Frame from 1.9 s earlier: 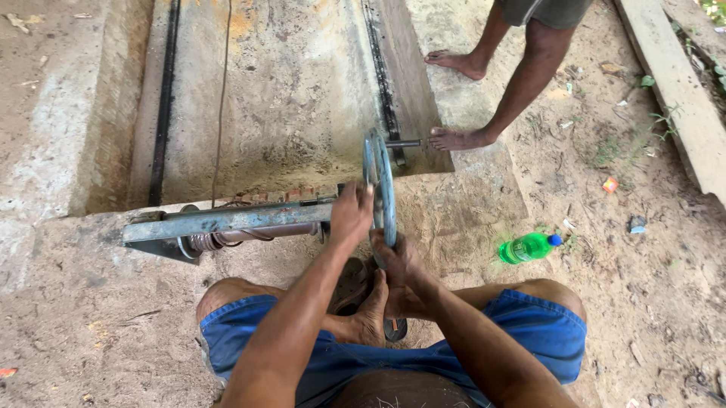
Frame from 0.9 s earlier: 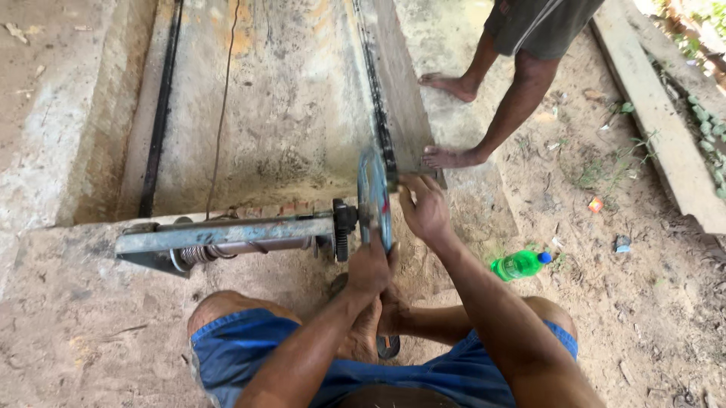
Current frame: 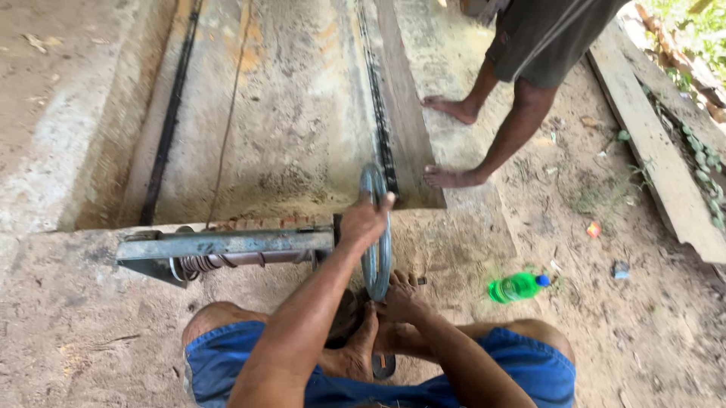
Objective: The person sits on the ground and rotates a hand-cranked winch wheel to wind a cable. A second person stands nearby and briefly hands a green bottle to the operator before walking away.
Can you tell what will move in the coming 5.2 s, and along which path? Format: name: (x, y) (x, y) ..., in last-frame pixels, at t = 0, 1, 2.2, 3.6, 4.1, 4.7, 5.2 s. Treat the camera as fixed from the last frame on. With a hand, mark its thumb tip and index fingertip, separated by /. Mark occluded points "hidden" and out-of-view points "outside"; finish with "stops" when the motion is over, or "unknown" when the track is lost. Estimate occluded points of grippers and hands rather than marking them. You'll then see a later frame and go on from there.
blue metal winch handwheel: (375, 232) (394, 220) (397, 221) (397, 222) (398, 231) (402, 225) (401, 226)
left hand: (386, 200)/(372, 208) (377, 242)/(372, 235) (413, 269)/(399, 251) (415, 240)/(398, 229) (408, 285)/(396, 268) (403, 187)/(391, 179) (416, 198)/(397, 192)
right hand: (372, 307)/(382, 288) (389, 237)/(399, 213) (388, 188)/(387, 193) (401, 270)/(396, 264) (394, 207)/(400, 200) (396, 259)/(401, 257) (392, 296)/(400, 292)

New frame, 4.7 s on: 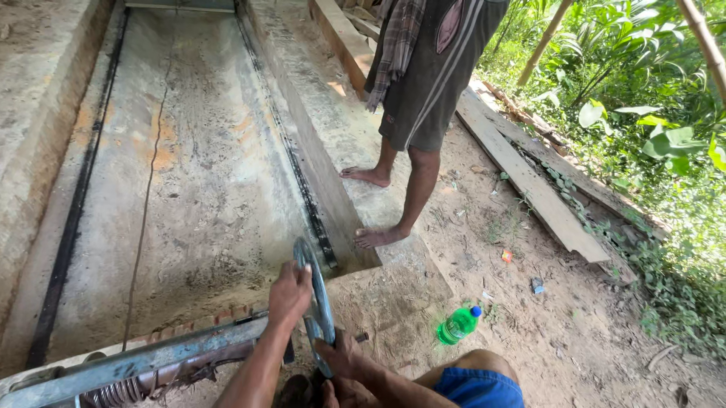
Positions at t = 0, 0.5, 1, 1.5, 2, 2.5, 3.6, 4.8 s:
left hand: (307, 266)/(295, 260) (324, 274)/(306, 271) (339, 338)/(314, 317) (323, 360)/(311, 340) (297, 262)/(280, 256) (318, 271)/(304, 278) (337, 328)/(310, 304) (335, 342)/(309, 315)
right hand: (317, 342)/(323, 338) (323, 384)/(331, 376) (327, 261)/(339, 249) (299, 305)/(298, 294) (315, 333)/(321, 321) (310, 375)/(312, 364) (306, 275)/(315, 257) (304, 284)/(315, 265)

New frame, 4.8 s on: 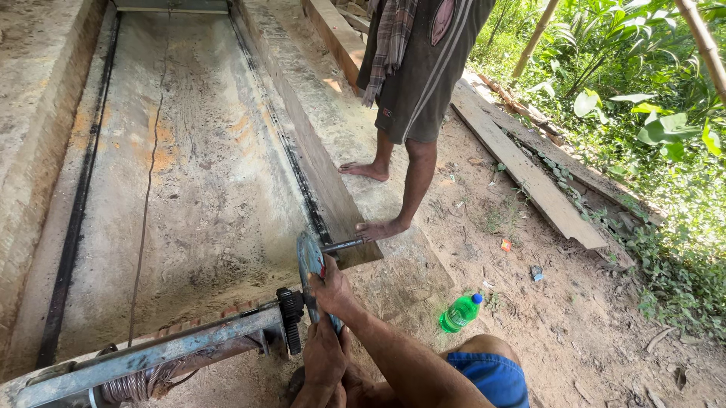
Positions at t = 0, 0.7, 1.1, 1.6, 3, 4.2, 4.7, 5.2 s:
blue metal winch handwheel: (318, 294) (317, 293) (315, 293) (320, 276) (312, 291) (328, 284) (327, 298) (322, 291)
left hand: (346, 330)/(319, 304) (340, 367)/(326, 339) (336, 377)/(321, 344) (351, 349)/(339, 318) (333, 376)/(322, 344) (334, 245)/(311, 241) (341, 280)/(316, 261) (342, 290)/(312, 272)
right hand: (313, 274)/(323, 256) (321, 309)/(328, 294) (319, 325)/(327, 311) (328, 321)/(333, 302) (319, 328)/(325, 315) (335, 332)/(344, 313) (354, 347)/(349, 341) (349, 294)/(355, 305)

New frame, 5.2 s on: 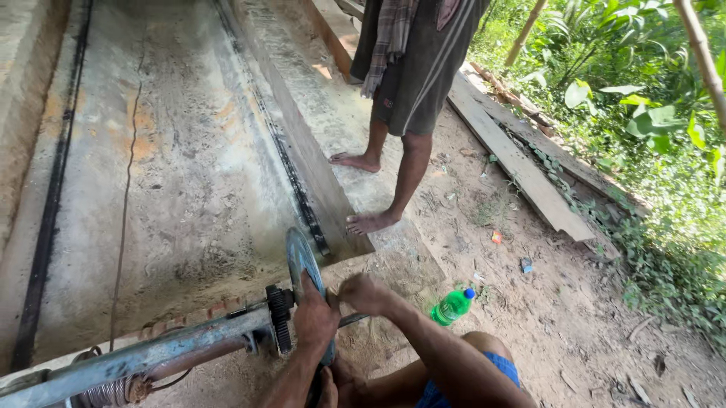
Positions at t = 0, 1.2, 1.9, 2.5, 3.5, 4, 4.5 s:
blue metal winch handwheel: (310, 292) (314, 298) (318, 296) (306, 299) (299, 305) (300, 313) (295, 313)
left hand: (330, 292)/(300, 273) (287, 285)/(272, 278) (326, 265)/(308, 261) (334, 322)/(307, 304) (277, 328)/(274, 321) (303, 266)/(289, 276) (307, 296)/(290, 295)
right hand: (338, 295)/(344, 306) (313, 310)/(328, 280) (321, 363)/(324, 352) (317, 263)/(324, 247) (302, 340)/(308, 328) (303, 360)/(311, 340) (307, 392)/(313, 364)

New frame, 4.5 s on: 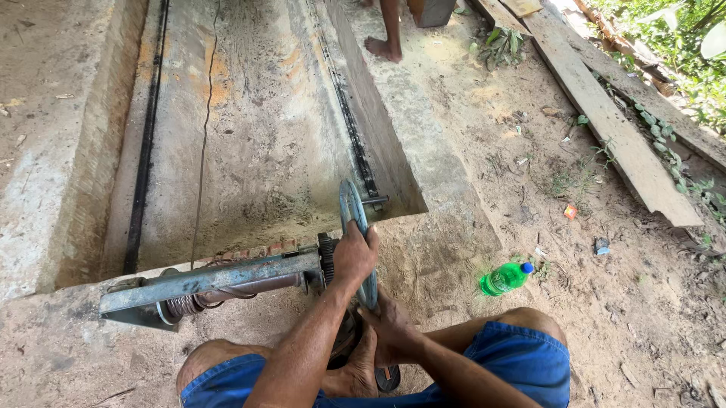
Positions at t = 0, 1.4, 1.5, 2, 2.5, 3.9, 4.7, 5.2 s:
blue metal winch handwheel: (358, 244) (351, 242) (352, 239) (352, 241) (357, 238) (345, 241) (347, 252) (344, 264)
left hand: (371, 229)/(356, 227) (377, 289)/(363, 271) (377, 294)/(364, 274) (344, 276)/(336, 266) (357, 193)/(340, 203) (364, 286)/(351, 269) (356, 195)/(333, 190) (345, 200)/(340, 208)
right hand: (364, 313)/(371, 291) (348, 222)/(356, 212) (350, 227)/(355, 220) (349, 242)/(358, 232) (356, 268)/(362, 257) (382, 288)/(378, 270) (371, 303)/(370, 300) (365, 299)/(368, 299)

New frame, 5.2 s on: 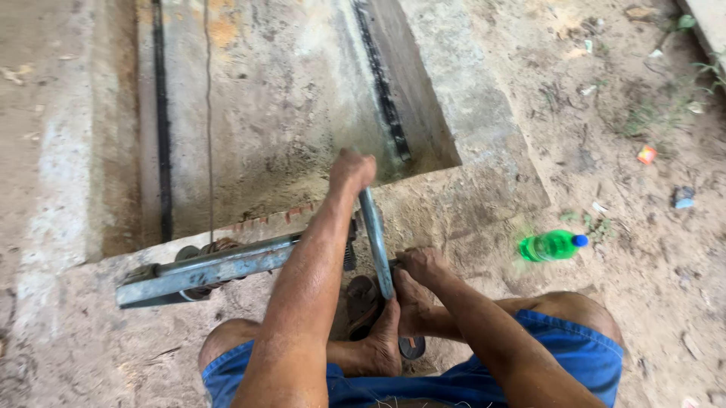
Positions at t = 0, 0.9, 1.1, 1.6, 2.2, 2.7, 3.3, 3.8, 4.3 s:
blue metal winch handwheel: (372, 229) (359, 226) (351, 223) (357, 217) (348, 225) (352, 221) (358, 212) (361, 209) (368, 211)
left hand: (367, 161)/(362, 169) (378, 244)/(350, 220) (375, 271)/(347, 242) (361, 288)/(354, 271) (351, 162)/(334, 167) (380, 232)/(354, 208) (385, 277)/(375, 261) (338, 185)/(330, 177) (364, 150)/(343, 144)
right hand: (398, 262)/(401, 261) (345, 157)/(351, 158) (352, 174)/(351, 168) (353, 211)/(356, 195) (354, 290)/(358, 267) (387, 244)/(390, 212) (394, 218)/(405, 206) (403, 248)/(412, 245) (419, 272)/(408, 244)

